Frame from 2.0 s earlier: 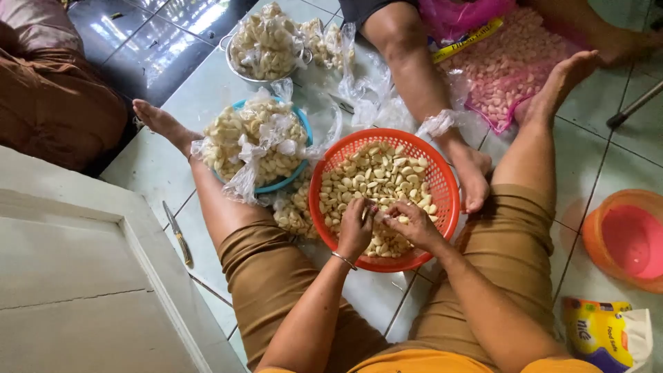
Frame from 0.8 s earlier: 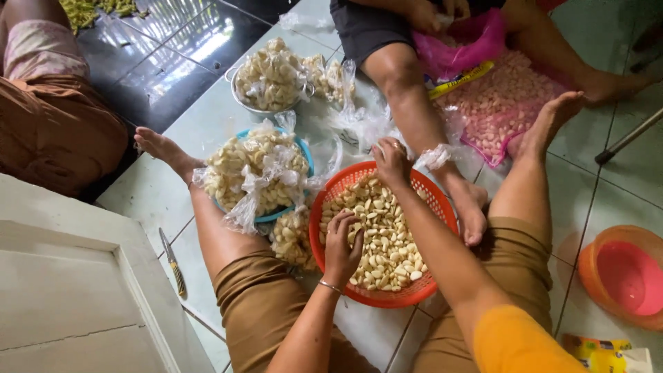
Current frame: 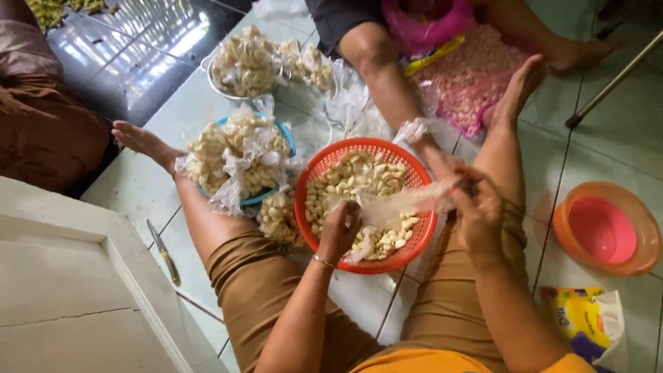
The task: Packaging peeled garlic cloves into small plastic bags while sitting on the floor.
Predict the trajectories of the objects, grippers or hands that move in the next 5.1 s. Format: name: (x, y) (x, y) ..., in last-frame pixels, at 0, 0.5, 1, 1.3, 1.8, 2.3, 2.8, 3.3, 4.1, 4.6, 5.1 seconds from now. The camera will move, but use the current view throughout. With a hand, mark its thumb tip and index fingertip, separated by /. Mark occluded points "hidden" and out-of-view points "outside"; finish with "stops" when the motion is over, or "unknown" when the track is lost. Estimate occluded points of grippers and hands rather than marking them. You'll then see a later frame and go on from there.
small clear plastic bag: (378, 211) (329, 192) (324, 195) (344, 194) (354, 211) (358, 227) (386, 190) (402, 189) (367, 198) (363, 203) (380, 196)
small clear plastic bag: (363, 245) (367, 224) (365, 229) (405, 201) (440, 155) stops
small clear plastic bag: (425, 197) (439, 130) (409, 136) stops
left hand: (358, 219)/(356, 207) (321, 193)/(322, 193) (309, 194)/(321, 201) (334, 199)/(335, 206) (352, 216)/(357, 215) (360, 220)/(354, 224) (377, 238)/(368, 234) (340, 206)/(341, 199) (356, 214)/(351, 225) (361, 213)/(359, 213) (370, 221)/(362, 215)
right hand: (454, 194)/(458, 168) (485, 159)/(502, 152) (362, 235)/(373, 213) (410, 175)/(411, 167) (362, 241)/(363, 205) (371, 228)/(376, 196) (400, 195)/(403, 195) (472, 163)/(480, 163) (365, 231)/(371, 229) (381, 218)/(376, 209) (381, 217)/(378, 204)

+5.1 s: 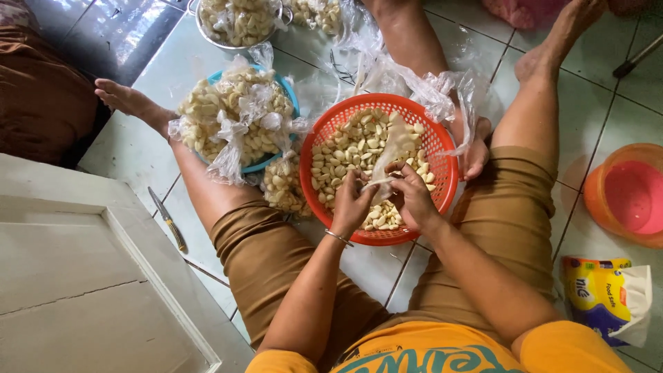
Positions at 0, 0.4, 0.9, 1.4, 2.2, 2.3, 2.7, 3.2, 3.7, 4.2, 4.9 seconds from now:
small clear plastic bag: (390, 161) (387, 170) (382, 167) (378, 179) (352, 177) (348, 176) (340, 172) (365, 181) (363, 178) (369, 171) (345, 176)
left hand: (379, 188)/(369, 181) (383, 185)/(380, 188) (393, 203)/(389, 193) (392, 199)/(381, 177) (335, 175)/(332, 165) (333, 170)/(330, 165) (326, 166)/(323, 154) (364, 164)/(361, 163) (354, 161)/(354, 160) (366, 167)/(362, 159) (343, 165)/(337, 155)
right hand: (390, 183)/(387, 170) (383, 187)/(389, 166) (396, 194)/(390, 161) (393, 175)/(396, 152) (400, 149)/(405, 120) (382, 153)/(395, 122) (368, 194)/(369, 188) (377, 146)/(376, 145) (373, 164)/(358, 159) (381, 159)/(379, 148) (362, 133)/(361, 110)

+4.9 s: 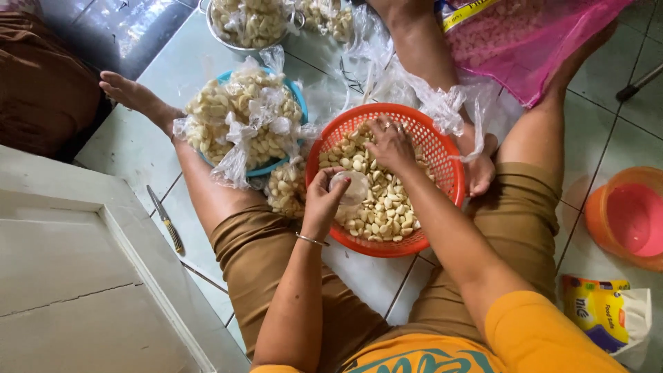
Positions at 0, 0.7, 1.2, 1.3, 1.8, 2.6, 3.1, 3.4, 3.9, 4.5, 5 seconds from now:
small clear plastic bag: (351, 191) (351, 193) (347, 204) (349, 206) (353, 195) (363, 190) (364, 190) (359, 189) (362, 196) (355, 210) (361, 192)
right hand: (368, 146)/(369, 123) (384, 186)/(377, 174) (355, 199)/(337, 183) (353, 197)/(337, 187) (374, 183)/(377, 173) (381, 178)/(380, 162) (373, 175)/(371, 165) (387, 230)/(381, 200) (404, 212)/(395, 200) (365, 197)/(350, 190) (386, 174)/(381, 158)

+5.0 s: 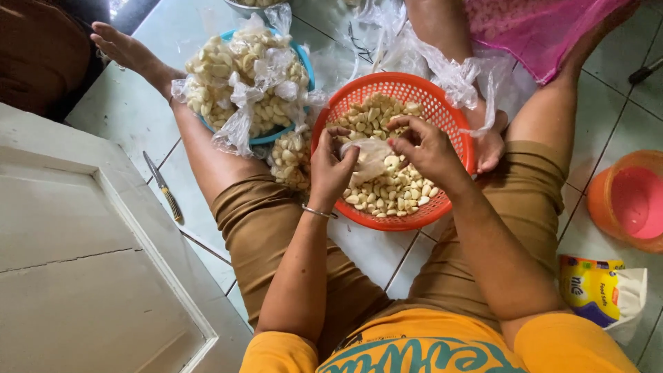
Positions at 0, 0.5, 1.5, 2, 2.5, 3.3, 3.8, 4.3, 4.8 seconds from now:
small clear plastic bag: (368, 161) (363, 158) (362, 154) (365, 153) (373, 151) (375, 154) (415, 153) (403, 190) (351, 151)
left hand: (354, 148)/(348, 132) (350, 136)/(352, 135) (355, 142)/(356, 125) (348, 147)/(351, 126) (356, 146)/(352, 121) (363, 143)/(358, 114) (387, 181)/(383, 175) (402, 195)/(394, 172) (362, 150)/(365, 152)
right hand: (395, 142)/(390, 125) (383, 193)/(373, 172) (369, 144)/(368, 137) (379, 147)/(374, 143) (394, 144)/(396, 135) (374, 155)/(374, 144) (526, 68)/(539, 52) (428, 197)/(420, 197) (383, 224)/(386, 231)

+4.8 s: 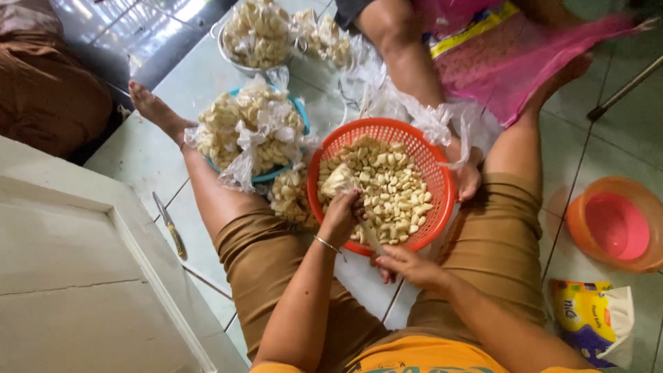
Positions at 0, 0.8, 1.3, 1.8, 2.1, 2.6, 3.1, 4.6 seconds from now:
small clear plastic bag: (345, 192) (381, 203) (382, 217) (376, 220) (376, 218) (384, 218) (333, 210) hidden
small clear plastic bag: (464, 135) (464, 135) (464, 135) (464, 135) (464, 135) (464, 135) (464, 135) (491, 141)
left hand: (355, 191)/(358, 192) (385, 212)/(385, 216) (383, 216)/(387, 216) (372, 220)/(377, 207) (369, 218)/(369, 200) (380, 224)/(386, 209) (321, 184)/(331, 189) (381, 205)/(386, 192)
right hand: (378, 259)/(381, 266) (389, 202)/(394, 199) (380, 205)/(379, 203) (377, 220)/(373, 208) (383, 217)/(376, 214) (391, 212)/(392, 180) (366, 221)/(361, 197) (505, 159)/(527, 140)

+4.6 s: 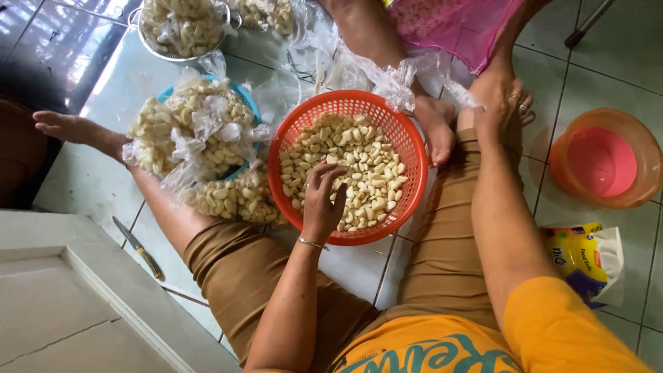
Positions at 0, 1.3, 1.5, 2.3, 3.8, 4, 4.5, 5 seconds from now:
small clear plastic bag: (458, 88) (310, 183) (343, 167) (359, 166) (316, 178) (335, 179) (340, 180) (335, 180)
left hand: (343, 184)/(345, 170) (302, 180)/(294, 161) (346, 194)/(325, 163) (311, 181)/(308, 182) (331, 185)/(326, 188) (333, 184)/(329, 185) (334, 190)/(330, 185) (330, 186)/(319, 181)
right hand: (476, 105)/(497, 80) (340, 222)/(338, 178) (349, 193)/(348, 185) (405, 137)/(416, 135) (343, 190)/(347, 166) (342, 193)/(348, 166) (340, 192)/(350, 159) (347, 193)/(346, 161)

